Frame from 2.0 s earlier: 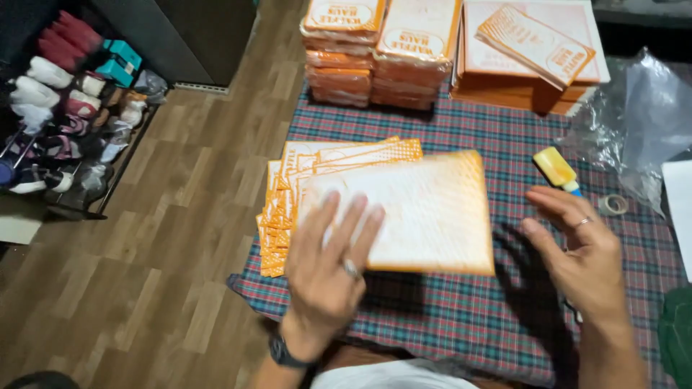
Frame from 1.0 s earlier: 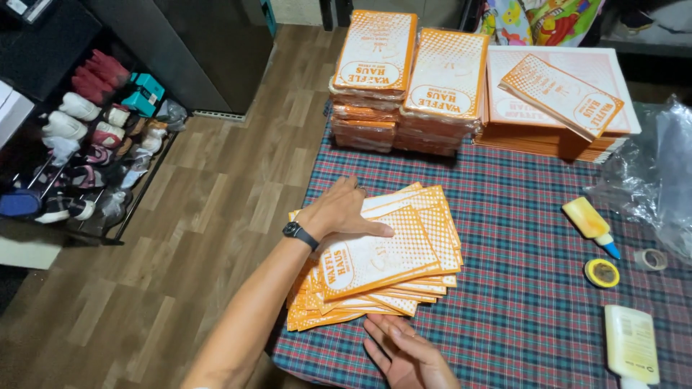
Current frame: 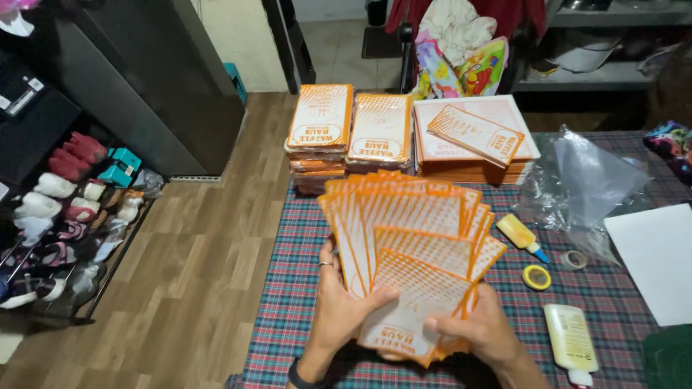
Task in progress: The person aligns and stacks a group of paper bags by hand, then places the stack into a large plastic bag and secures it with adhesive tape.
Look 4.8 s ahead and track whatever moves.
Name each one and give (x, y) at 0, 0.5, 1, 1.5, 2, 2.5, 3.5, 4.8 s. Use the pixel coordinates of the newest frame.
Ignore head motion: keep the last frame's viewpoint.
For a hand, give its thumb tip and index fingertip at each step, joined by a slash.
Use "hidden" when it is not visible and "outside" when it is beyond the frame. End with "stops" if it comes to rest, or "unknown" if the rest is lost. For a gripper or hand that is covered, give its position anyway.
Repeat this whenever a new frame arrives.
stack of orange and white paper bags: (409, 259) (439, 292) (450, 310) (460, 309) (463, 305) (468, 322) (455, 310) (480, 346)
left hand: (395, 291)/(337, 235) (448, 337)/(364, 250) (423, 323)/(365, 268) (452, 353)/(368, 261) outside/(392, 272) (462, 363)/(383, 282) (479, 372)/(412, 271) (486, 355)/(413, 274)
right hand: (428, 324)/(423, 287) (454, 336)/(485, 237) (493, 303)/(503, 247) (536, 260)/(484, 237) (528, 318)/(544, 259) (516, 359)/(525, 250) (441, 388)/(483, 244) (506, 354)/(514, 308)

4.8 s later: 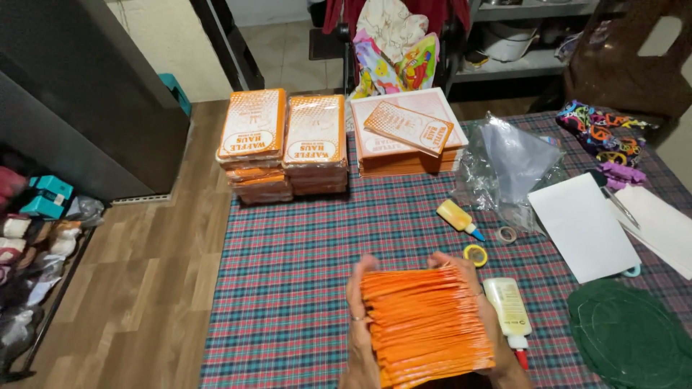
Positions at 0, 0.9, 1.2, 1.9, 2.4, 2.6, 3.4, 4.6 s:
stack of orange and white paper bags: (425, 324) (396, 302) (397, 297) (416, 307) (418, 307) (431, 317) (427, 312) (415, 310)
left hand: (420, 333)/(351, 265) (422, 347)/(342, 263) (422, 345)/(355, 264) (422, 342)/(344, 259) (427, 329)/(362, 259) (444, 347)/(381, 300) (432, 325)/(399, 279) (431, 347)/(358, 277)
right hand: (453, 328)/(459, 283) outside/(410, 269) outside/(370, 277) (529, 306)/(472, 199) (518, 370)/(448, 238) (445, 356)/(452, 237) (438, 331)/(453, 287) (436, 368)/(435, 248)

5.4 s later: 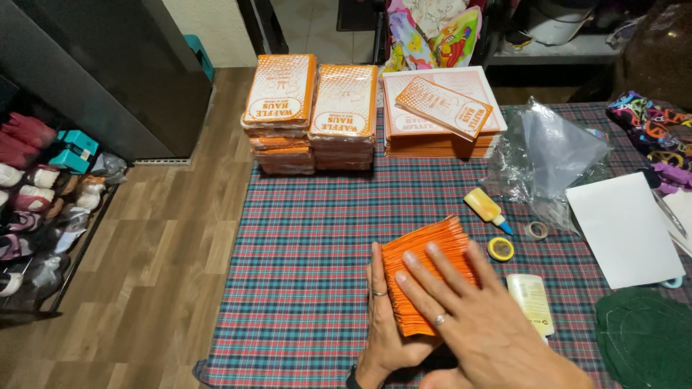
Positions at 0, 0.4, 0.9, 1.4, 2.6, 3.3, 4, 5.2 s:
stack of orange and white paper bags: (422, 274) (429, 279) (426, 286) (444, 291) (451, 293) (437, 289) (439, 281) (449, 312)
left hand: (448, 329)/(377, 258) (445, 330)/(373, 257) (450, 352)/(385, 254) (450, 334)/(391, 249) (474, 337)/(402, 239) (467, 339)/(408, 251) (459, 318)/(394, 239) (445, 331)/(414, 279)
right hand: outside/(399, 276) (399, 376)/(395, 272) (411, 380)/(419, 245) (541, 308)/(510, 192) (469, 331)/(466, 240) outside/(440, 256) outside/(397, 255) (476, 325)/(479, 278)

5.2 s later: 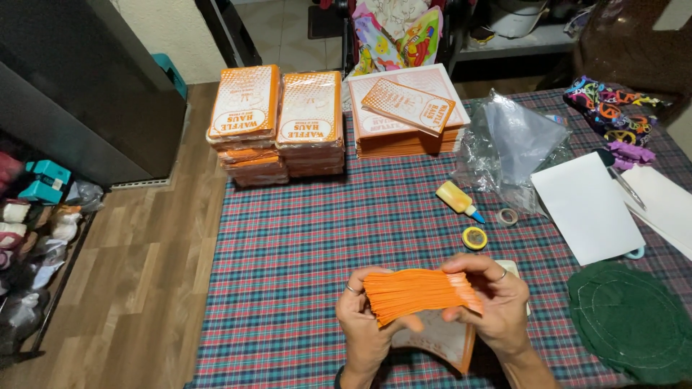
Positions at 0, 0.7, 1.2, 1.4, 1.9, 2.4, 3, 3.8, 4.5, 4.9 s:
stack of orange and white paper bags: (422, 303) (409, 292) (407, 296) (410, 289) (410, 282) (388, 270) (409, 282) (414, 284) (426, 295) (425, 295)
left hand: (418, 322)/(388, 274) (408, 358)/(347, 243) (418, 329)/(348, 253) (426, 326)/(343, 255) (428, 333)/(349, 254) (409, 341)/(355, 251) (429, 324)/(338, 246) (429, 326)/(364, 254) (443, 325)/(396, 258) (433, 318)/(396, 273)
right hand: (448, 313)/(449, 267) (417, 312)/(422, 251) (430, 349)/(440, 227) (425, 360)/(443, 237) (433, 356)/(442, 232) (377, 371)/(357, 240) (480, 226)/(425, 173) (512, 292)/(432, 215) (440, 302)/(439, 265) (435, 329)/(429, 246)

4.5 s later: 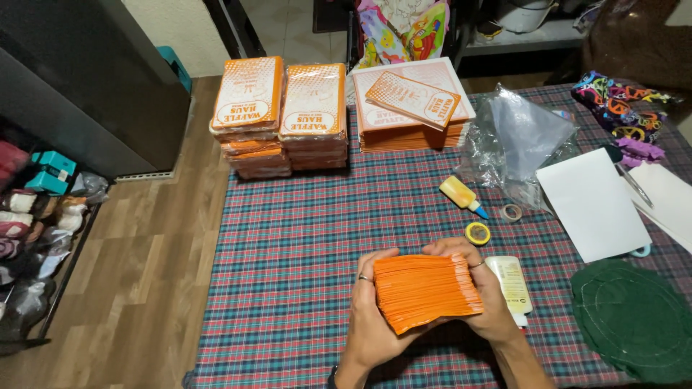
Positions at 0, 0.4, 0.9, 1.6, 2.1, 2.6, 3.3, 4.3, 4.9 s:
stack of orange and white paper bags: (425, 290) (424, 290) (426, 301) (441, 296) (436, 265) (437, 284) (432, 284) (394, 277) (363, 297)
left hand: (441, 320)/(396, 252) (432, 313)/(395, 268) (429, 312)/(405, 272) (425, 293)/(421, 281) (426, 280)/(419, 257) (452, 304)/(438, 271) (437, 303)/(426, 270) (339, 263)/(347, 250) (316, 243)/(339, 267)
right hand: (439, 297)/(439, 260) (434, 324)/(430, 241) (447, 298)/(448, 277) (443, 307)/(441, 236) (455, 288)/(436, 275) (442, 297)/(441, 271) (442, 297)/(443, 269) (580, 245)/(600, 221) (408, 337)/(394, 327)

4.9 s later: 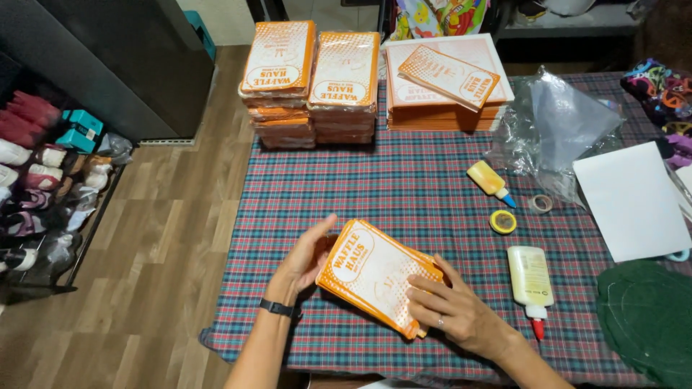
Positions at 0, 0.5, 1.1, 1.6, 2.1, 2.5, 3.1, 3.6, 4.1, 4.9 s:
stack of orange and white paper bags: (381, 277) (425, 253) (413, 269) stops
left hand: (337, 218)/(358, 245) (362, 258)/(367, 245) (391, 296)/(342, 219) (397, 297)/(351, 222) (396, 296)/(358, 227) (390, 300)/(362, 231) (391, 295)/(365, 230) stops
right hand: (423, 319)/(410, 308) (447, 280)/(475, 241) (424, 309)/(471, 223) (458, 330)/(489, 223) (374, 339)/(403, 233) (359, 340)/(374, 232) (548, 247)/(495, 202) (450, 318)/(464, 203) (441, 280)/(446, 230) (434, 245)/(431, 245)

